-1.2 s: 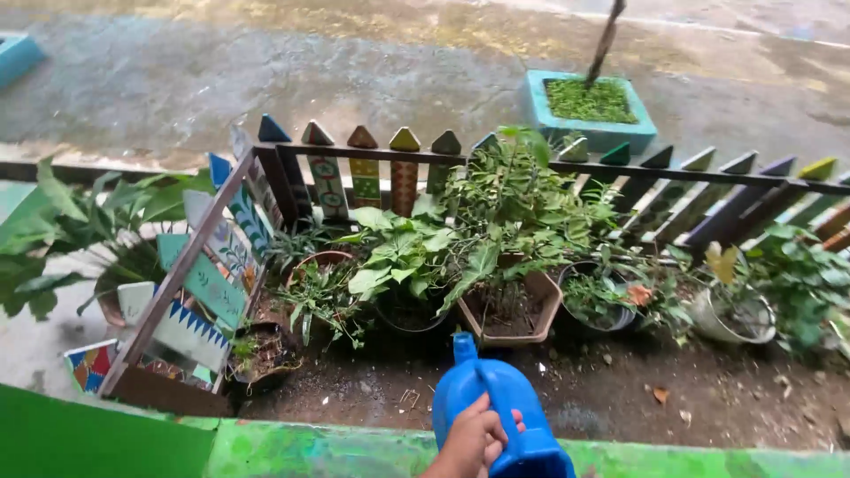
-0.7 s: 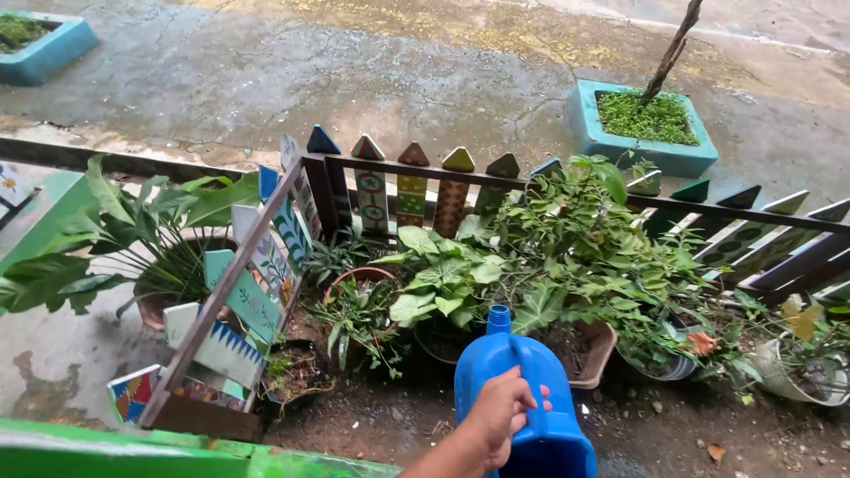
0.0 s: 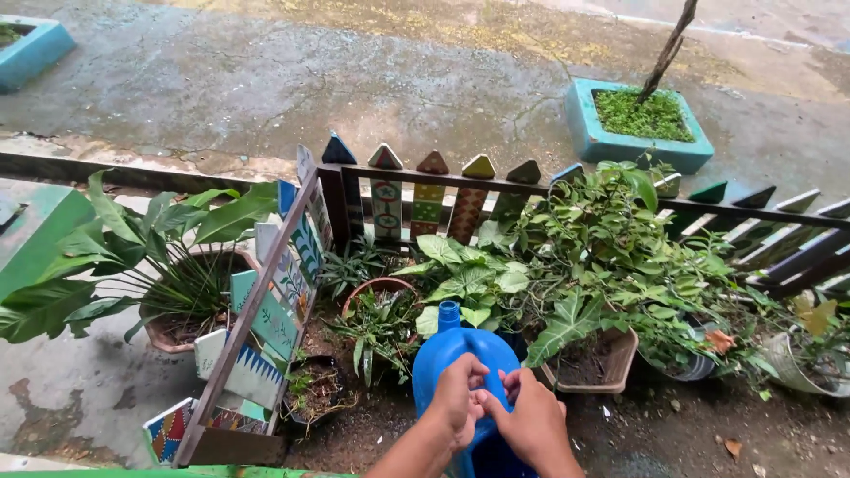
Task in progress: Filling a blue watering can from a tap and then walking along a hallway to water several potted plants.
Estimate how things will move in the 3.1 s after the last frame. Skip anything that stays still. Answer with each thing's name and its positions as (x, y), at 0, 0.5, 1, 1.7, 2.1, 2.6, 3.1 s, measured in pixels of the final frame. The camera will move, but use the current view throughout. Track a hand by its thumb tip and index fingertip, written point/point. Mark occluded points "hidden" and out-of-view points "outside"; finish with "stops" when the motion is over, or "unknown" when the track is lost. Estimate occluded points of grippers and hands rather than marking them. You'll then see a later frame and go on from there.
blue plastic watering can: (467, 396) (460, 373) (450, 367) (459, 277) (465, 265) (467, 277) (471, 264)
left hand: (483, 370)/(487, 377) (471, 339)/(480, 335) (221, 326)/(195, 332) (197, 342)/(201, 373) stops
right hand: (481, 394)/(504, 389) (479, 363)/(499, 346) (464, 342)/(476, 319) (461, 241)/(464, 216) (463, 228)/(467, 204) (465, 239)/(468, 215) (471, 227)/(471, 201)

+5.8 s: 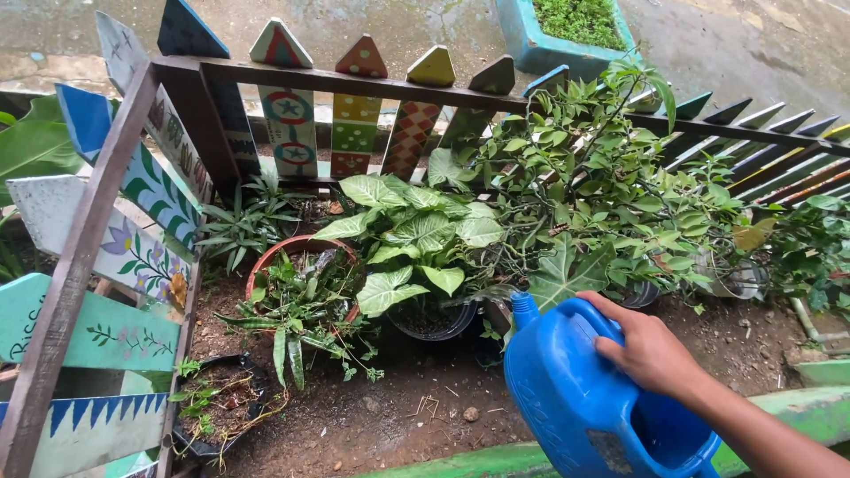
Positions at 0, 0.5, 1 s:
blue plastic watering can: (598, 396) (587, 372) (614, 374)
right hand: (604, 342)/(578, 293) (589, 314)/(570, 267) (630, 314)/(617, 260)

